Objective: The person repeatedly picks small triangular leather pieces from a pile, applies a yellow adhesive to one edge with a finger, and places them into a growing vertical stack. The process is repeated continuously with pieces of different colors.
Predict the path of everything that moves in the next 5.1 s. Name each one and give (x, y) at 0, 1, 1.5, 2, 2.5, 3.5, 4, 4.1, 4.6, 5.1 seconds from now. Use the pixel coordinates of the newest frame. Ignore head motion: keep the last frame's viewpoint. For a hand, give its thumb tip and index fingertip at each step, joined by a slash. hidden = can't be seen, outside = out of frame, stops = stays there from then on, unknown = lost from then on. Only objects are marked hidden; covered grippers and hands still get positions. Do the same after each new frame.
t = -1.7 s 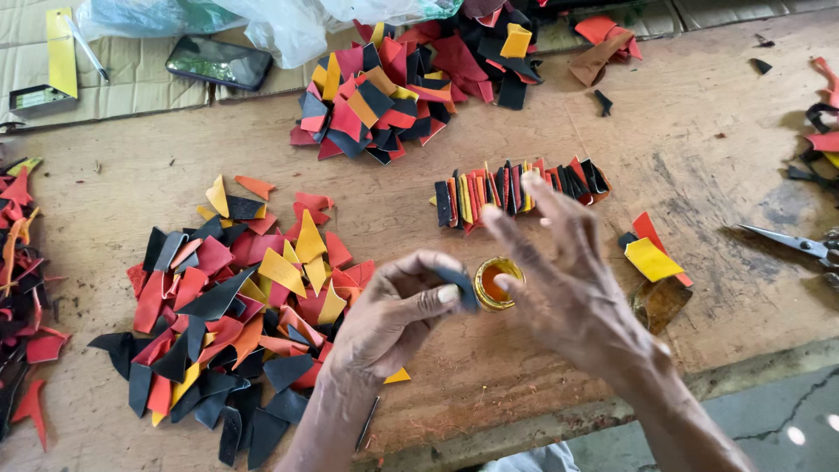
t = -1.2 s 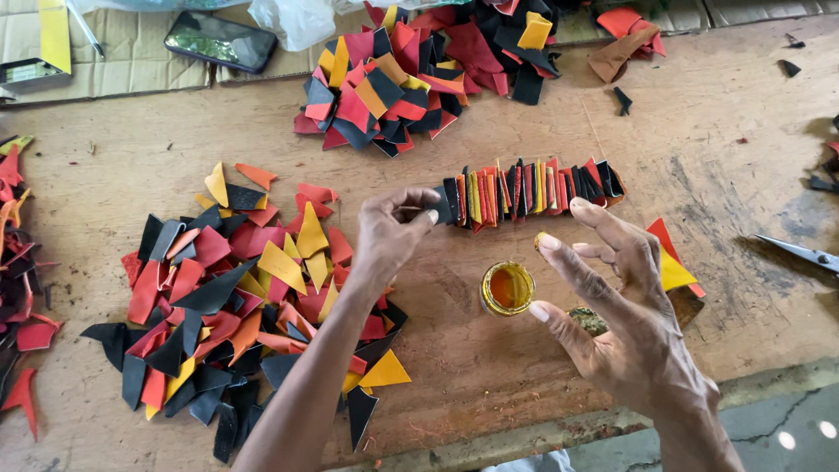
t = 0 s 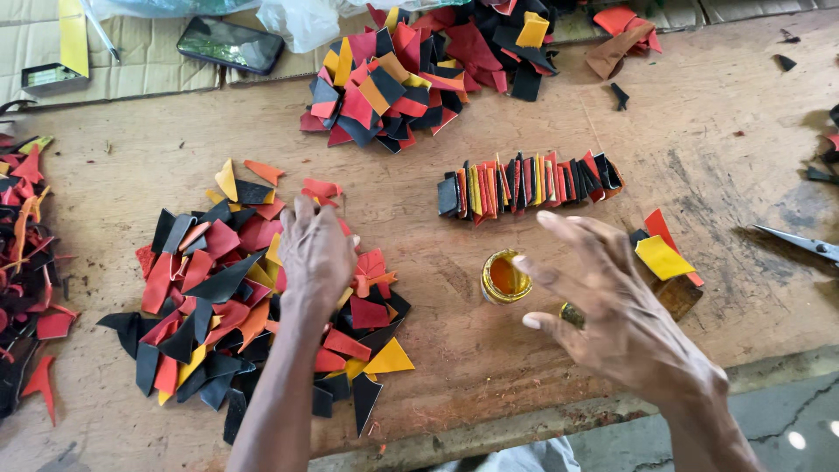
red leather piece: (345, 229) (452, 276) (467, 288) (466, 276) (471, 297) (463, 275) (464, 278) (463, 279) (458, 269) (468, 291)
left hand: (352, 243)/(333, 224) (438, 287)/(438, 257) (449, 293)/(454, 264) (449, 283)/(455, 255) (457, 305)/(466, 261) (450, 285)/(452, 252) (455, 280)/(461, 251) (454, 283)/(462, 250) (450, 277)/(455, 246) (461, 301)/(467, 268)
right hand: (530, 328)/(516, 267) (547, 347)/(561, 279) (493, 375)/(483, 276) (501, 349)/(476, 307) (492, 302)/(479, 244) (501, 345)/(499, 258) (494, 341)/(483, 284) (501, 327)/(485, 291) (509, 314)/(465, 302) (511, 267)/(486, 236)

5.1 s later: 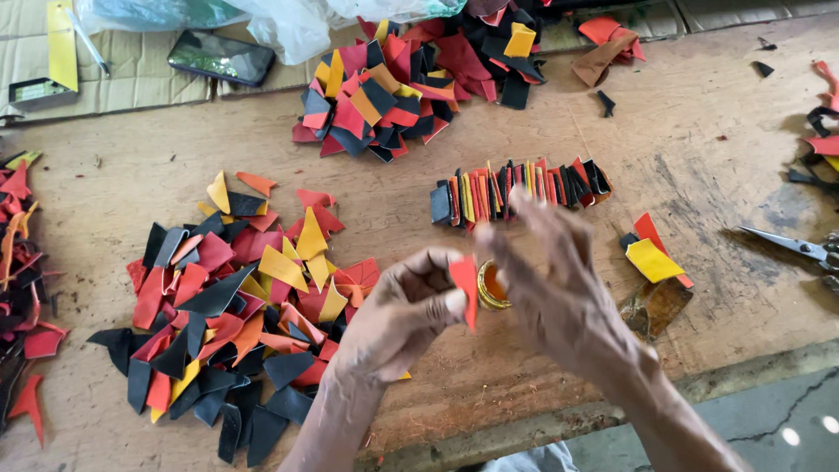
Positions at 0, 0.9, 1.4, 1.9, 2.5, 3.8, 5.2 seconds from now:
red leather piece: (465, 285) (433, 191) (433, 202) stops
red pointed leather piece: (313, 199) (313, 199) (313, 199) (324, 211) (369, 234) (452, 284) (447, 287)
left hand: (458, 298)/(462, 265) (433, 206)/(434, 191) (419, 212)/(422, 185) (332, 225)/(319, 205) (367, 233)/(369, 216) (439, 285)/(448, 257) (435, 293)/(445, 243)
right hand: (505, 264)/(481, 232) (549, 301)/(558, 241) (539, 309)/(543, 241) (522, 313)/(509, 266) (522, 303)/(495, 271) (473, 372)/(472, 263) (505, 270)/(503, 201)

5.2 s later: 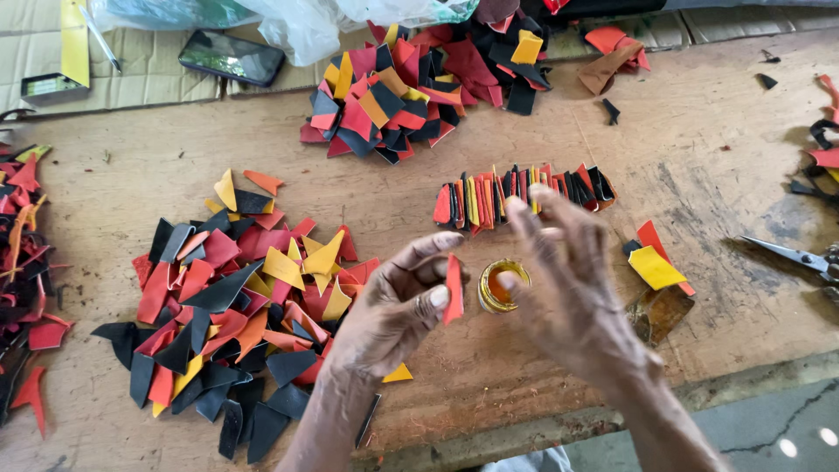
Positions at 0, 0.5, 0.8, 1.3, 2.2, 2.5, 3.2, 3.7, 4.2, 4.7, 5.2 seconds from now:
red pointed leather piece: (454, 288) (436, 282) (446, 275) (464, 281) (448, 256) (446, 252) (447, 252) (460, 286) (420, 219) (423, 199) (438, 198)
left hand: (440, 295)/(450, 245) (430, 284)/(439, 252) (437, 281)/(435, 253) (454, 286)/(458, 258) (441, 264)/(433, 244) (445, 265)/(431, 246) (438, 262)/(432, 238) (445, 286)/(456, 263) (418, 225)/(414, 209) (425, 212)/(421, 198) (430, 204)/(430, 190)
right hand: (509, 274)/(509, 205) (547, 307)/(518, 290) (529, 328)/(535, 275) (479, 366)/(488, 259) (493, 333)/(468, 297) (487, 325)/(467, 298) (485, 337)/(463, 308) (503, 284)/(490, 233) (503, 357)/(482, 328) (528, 323)/(513, 292) (535, 313)/(525, 274)

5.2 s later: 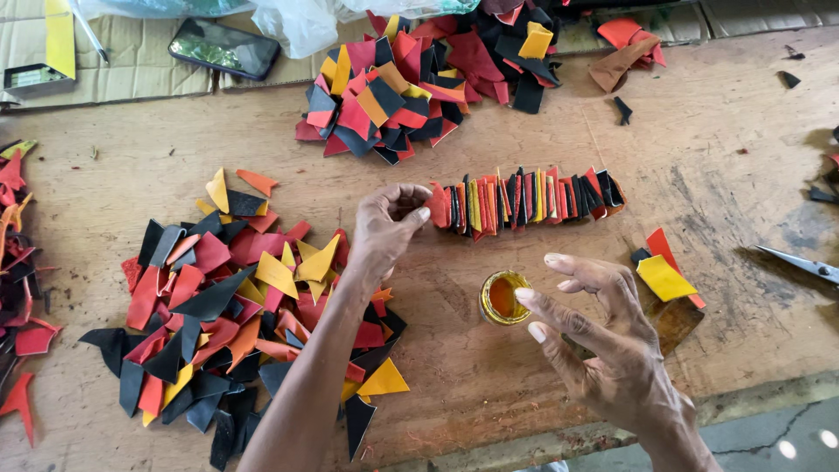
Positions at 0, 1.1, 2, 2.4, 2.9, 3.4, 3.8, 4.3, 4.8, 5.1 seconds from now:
yellow leather piece: (317, 262) (317, 262) (351, 247) (417, 280) (421, 276) (462, 298) (468, 302) (457, 288) (449, 274) (456, 297)
left hand: (428, 211)/(428, 196) (409, 244)/(407, 210) (335, 253)/(334, 239) (403, 285)/(405, 266) (413, 300)/(418, 279) (444, 316)/(452, 277) (448, 317)/(458, 278) (443, 308)/(448, 263) (438, 311)/(438, 250) (442, 332)/(445, 269)
right hand: (536, 334)/(526, 296) (541, 338)/(537, 280) (505, 341)/(502, 289) (520, 345)/(515, 301) (552, 348)/(556, 301) (485, 393)/(499, 279) (480, 385)/(493, 283) (483, 379)/(467, 340) (470, 364)/(454, 326) (481, 329)/(467, 295)

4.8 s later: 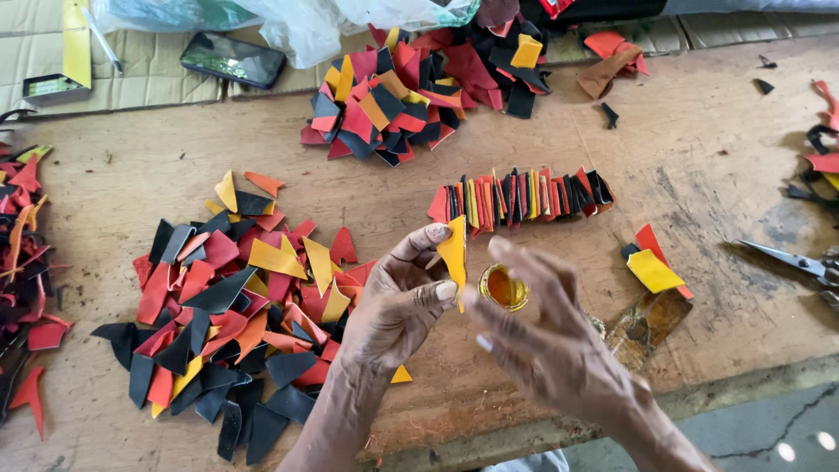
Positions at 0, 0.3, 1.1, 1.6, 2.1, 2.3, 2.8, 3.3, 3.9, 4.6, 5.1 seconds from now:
yellow leather piece: (454, 258) (461, 279) (436, 299) (445, 284) (472, 291) (472, 290) (456, 273) (454, 262) (450, 287) (431, 205) (434, 202)
left hand: (445, 289)/(445, 232) (449, 307)/(451, 249) (429, 301)/(417, 270) (439, 291)/(428, 263) (457, 301)/(464, 268) (459, 299)/(466, 266) (445, 287)/(449, 252) (446, 278)/(448, 241) (447, 302)/(446, 262) (433, 218)/(433, 195) (437, 216)/(436, 193)
right hand: (476, 340)/(462, 295) (485, 308)/(474, 269) (511, 330)/(506, 295) (540, 324)/(547, 286) (490, 369)/(498, 256) (483, 362)/(485, 251) (486, 348)/(469, 302) (481, 344)/(456, 305) (515, 269)/(506, 214) (525, 324)/(530, 262) (527, 325)/(533, 260)

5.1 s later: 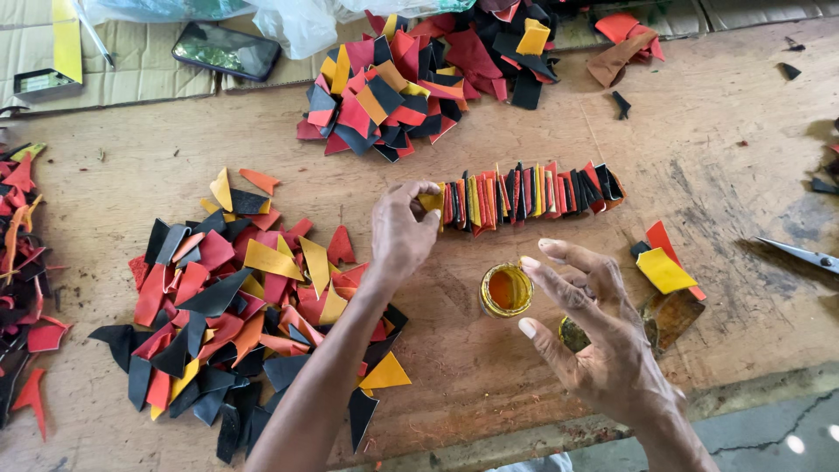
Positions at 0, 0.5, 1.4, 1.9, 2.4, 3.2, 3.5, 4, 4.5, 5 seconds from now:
red triangular leather piece: (340, 245) (304, 220) (218, 156) (243, 137) stops
red rectangular leather piece: hidden hidden hidden (382, 237) (437, 272) (466, 290) (461, 279) (456, 274) (469, 297) (469, 297)
left hand: (436, 216)/(436, 192) (367, 240)/(352, 219) (291, 225)/(291, 193) (374, 238)/(357, 219) (420, 272)/(424, 246) (451, 290)/(454, 265) (449, 279)/(449, 251) (452, 284)/(455, 262) (459, 292)/(457, 263) (457, 292)/(458, 262)
right hand: (527, 332)/(532, 266) (524, 341)/(515, 279) (521, 340)/(519, 296) (536, 325)/(536, 274) (499, 357)/(508, 271) (489, 364)/(498, 288) (482, 399)/(460, 354) (504, 374)/(533, 270) (488, 358)/(496, 283) (497, 326)/(495, 281)

